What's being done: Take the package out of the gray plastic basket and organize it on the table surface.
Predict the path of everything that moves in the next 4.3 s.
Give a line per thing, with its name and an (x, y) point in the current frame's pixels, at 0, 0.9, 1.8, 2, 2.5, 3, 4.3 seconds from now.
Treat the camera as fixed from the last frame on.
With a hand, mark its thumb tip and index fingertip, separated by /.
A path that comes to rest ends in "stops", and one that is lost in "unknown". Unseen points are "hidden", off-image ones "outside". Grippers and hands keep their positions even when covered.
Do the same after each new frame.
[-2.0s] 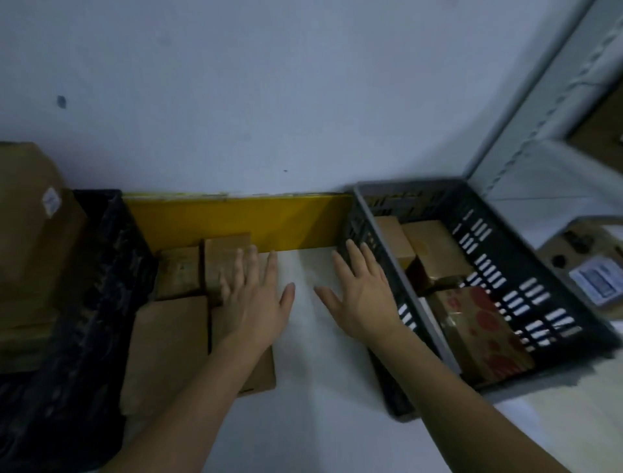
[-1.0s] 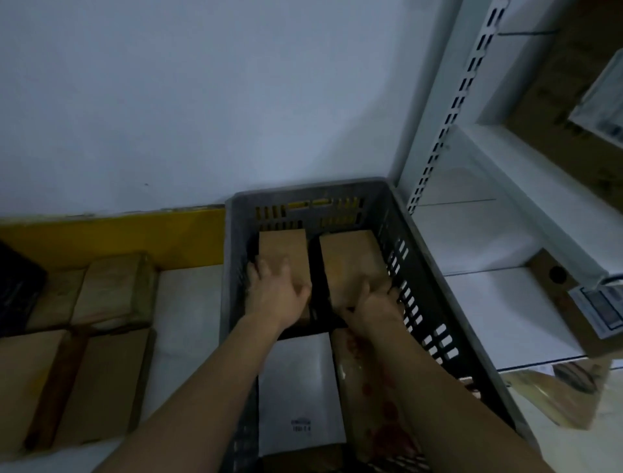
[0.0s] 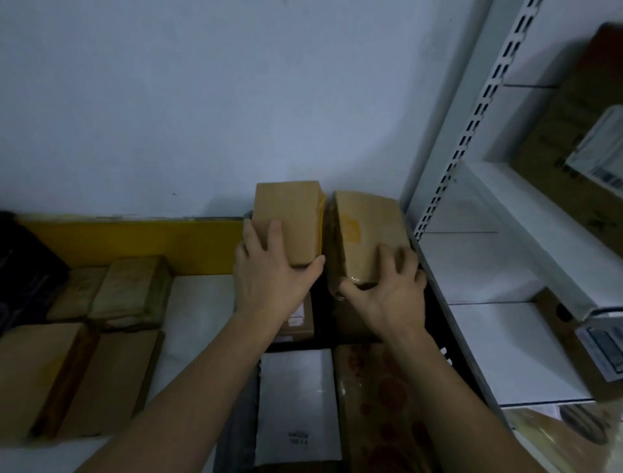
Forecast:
small cardboard box with blue-marked label: (289, 221) (29, 309) (104, 347) (129, 368) (166, 373) stops
cardboard box with yellow tape patch: (370, 237) (162, 268) (175, 288) (173, 296) stops
left hand: (323, 257)/(275, 220) (68, 347)/(9, 313) (126, 380)/(92, 355) (153, 403)/(121, 372) (193, 405)/(161, 378) (154, 372)/(129, 337) (334, 345)/(313, 310)
right hand: (338, 283)/(380, 247) (120, 319)/(180, 272) (173, 307)/(204, 292) (178, 299)/(209, 283) (174, 339)/(208, 312) (146, 340)/(182, 298) (362, 363)/(362, 348)

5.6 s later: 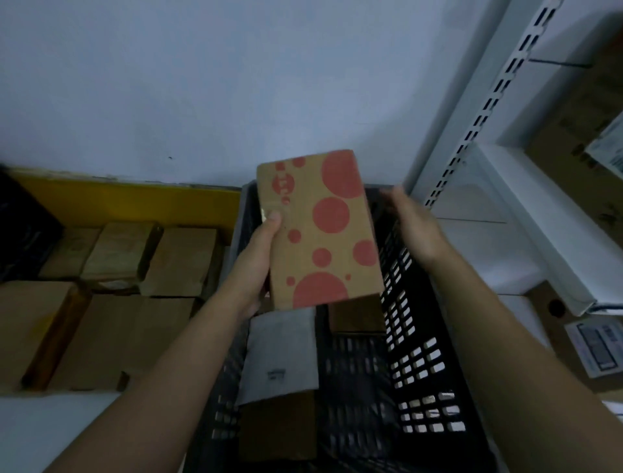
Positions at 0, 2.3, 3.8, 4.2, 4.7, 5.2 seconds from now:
cardboard box with red dots: (319, 229) (256, 221) outside outside outside (96, 250)
flat brown cardboard box: (355, 316) (347, 271) (93, 327) (106, 324) (77, 350) (77, 350)
left hand: (281, 214)/(299, 219) (208, 210)/(220, 211) outside outside outside (33, 245)/(61, 235)
right hand: (392, 187)/(374, 195) (314, 303)/(355, 285) (33, 397)/(98, 334) (32, 377)/(104, 335) (59, 321)/(78, 326) (118, 260)/(171, 246)

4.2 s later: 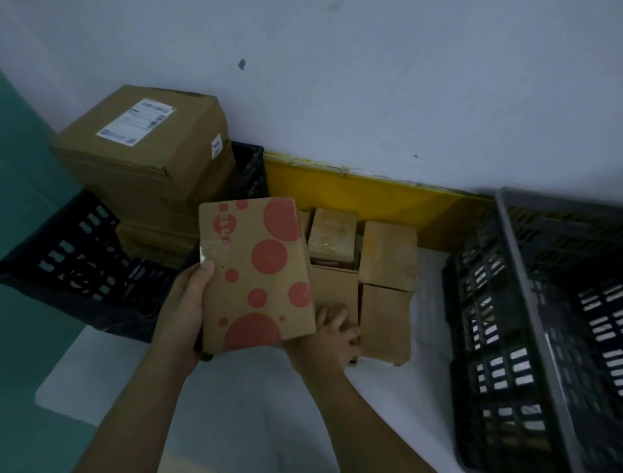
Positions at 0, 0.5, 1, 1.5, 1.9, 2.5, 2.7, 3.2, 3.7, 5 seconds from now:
cardboard box with red dots: (257, 274) (281, 261) (380, 240) (392, 238) stops
flat brown cardboard box: (333, 302) (321, 321) stops
white padded envelope: (552, 387) (552, 387) (552, 387) (552, 387) (552, 387) (552, 387) (552, 387) (546, 374) outside (472, 275)
flat brown cardboard box: (551, 454) (551, 454) (551, 454) (551, 454) (551, 454) (551, 454) (551, 454) (551, 454) (551, 454) outside
left hand: (209, 264)/(216, 266) (238, 241)/(246, 239) (337, 227)/(331, 219) (359, 249)/(334, 214) (380, 248)/(356, 209) (526, 301)/(499, 244) (558, 316)/(529, 257) (553, 321)/(520, 268) (566, 271)/(558, 263) (422, 284)/(418, 263)
right hand: (285, 335)/(327, 312) (330, 295)/(327, 300) (407, 252)/(431, 245) (416, 246)/(426, 246) (426, 239)/(450, 223) (549, 343)/(583, 311) (530, 372)/(548, 320) (546, 341)/(538, 332) outside outside

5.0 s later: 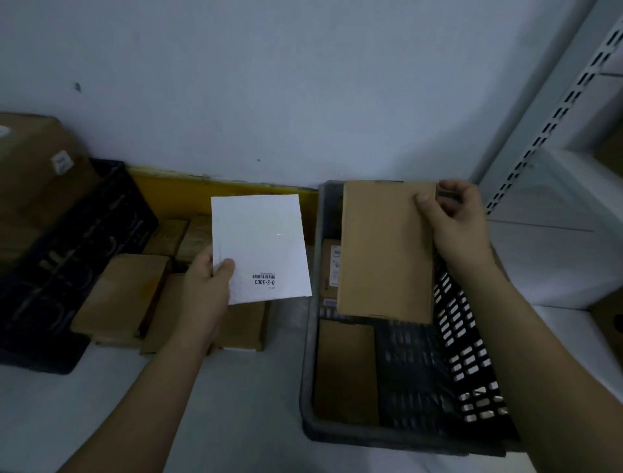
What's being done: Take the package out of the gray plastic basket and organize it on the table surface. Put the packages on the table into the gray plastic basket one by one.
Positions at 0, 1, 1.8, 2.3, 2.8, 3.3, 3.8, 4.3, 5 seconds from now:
white padded envelope: (261, 248) (74, 302) (135, 250) (185, 236) stops
flat brown cardboard box: (386, 251) (168, 312) (170, 319) (172, 313) stops
flat cardboard box with label and handwriting: (347, 373) (347, 373) (347, 373) (347, 373) (347, 373) (347, 373) (347, 373) (345, 376) (322, 245)
left hand: (226, 262)/(227, 245) (35, 317)/(21, 292) (104, 266)/(112, 240) (159, 241)/(161, 225) (176, 241)/(172, 215) (253, 248)/(250, 210) (341, 304)/(328, 259) (328, 302)/(315, 260) (291, 256)/(286, 232)
right hand: (421, 195)/(438, 189) (205, 288)/(207, 270) (195, 308)/(207, 291) (203, 300)/(218, 284) (190, 288)/(220, 266) (297, 257)/(327, 230) (360, 352)/(357, 305) (361, 353)/(354, 318) (374, 182)/(366, 168)

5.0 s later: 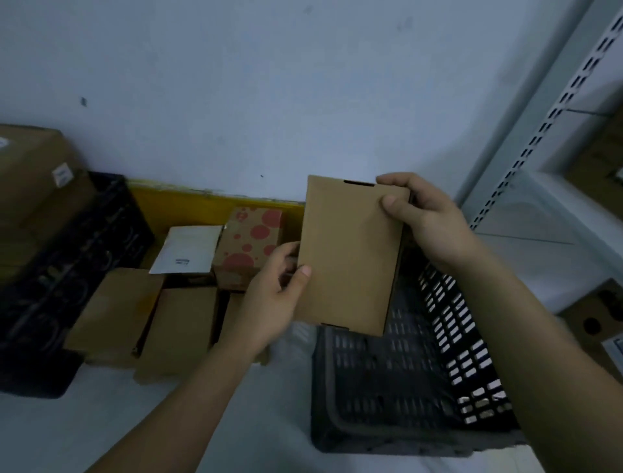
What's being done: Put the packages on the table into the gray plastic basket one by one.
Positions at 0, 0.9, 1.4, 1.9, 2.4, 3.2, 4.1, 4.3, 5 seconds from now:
small cardboard box with blue-marked label: (235, 314) (235, 314) (241, 318) (251, 320) (227, 301) (217, 270) (412, 249) (411, 256) (376, 276)
flat cardboard box with label and handwriting: (350, 255) (171, 326) (170, 328) (161, 328) stops
left hand: (306, 267)/(302, 245) (140, 332)/(140, 326) (173, 330)/(162, 303) (170, 330)/(167, 303) (198, 304)/(197, 274) (176, 263)/(188, 241) (383, 251)/(362, 223) (363, 279)/(341, 241) (348, 283)/(325, 242)
right hand: (384, 199)/(376, 187) (241, 335)/(255, 310) (221, 337)/(250, 314) (226, 343)/(262, 317) (253, 329)/(246, 318) (224, 288)/(235, 264) (389, 286)/(434, 251) (394, 282)/(428, 257) (359, 291)/(384, 274)

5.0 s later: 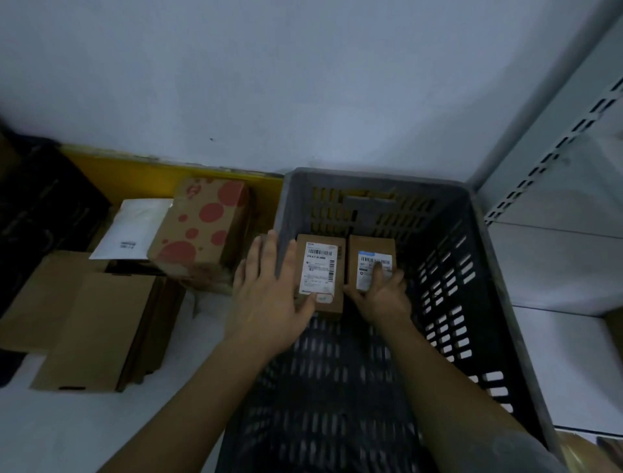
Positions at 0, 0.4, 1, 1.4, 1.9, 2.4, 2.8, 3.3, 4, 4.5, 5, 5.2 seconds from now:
flat cardboard box with label and handwriting: (97, 331) (97, 331) (97, 331) (110, 327) (78, 307) (47, 275) (83, 276) (84, 306) (128, 273) (340, 317) (330, 390) (315, 378)
left hand: (315, 292)/(289, 237) (311, 272)/(282, 231) (169, 289)/(141, 251) (109, 345)/(96, 313) (75, 306)/(87, 297) (27, 290)/(69, 272) (45, 284)/(100, 273) (99, 279)/(125, 246) (92, 217)/(98, 208) (290, 291)/(293, 243) (304, 340)/(287, 280) (298, 341)/(284, 283)
right hand: (344, 287)/(380, 264) (354, 272)/(383, 254) (184, 264)/(224, 221) (135, 355)/(173, 313) (91, 344)/(125, 300) (68, 335)/(97, 301) (113, 330)/(139, 284) (125, 248)/(120, 203) (206, 305)/(226, 253) (389, 338)/(410, 272) (361, 401)/(358, 333) (338, 395)/(344, 329)

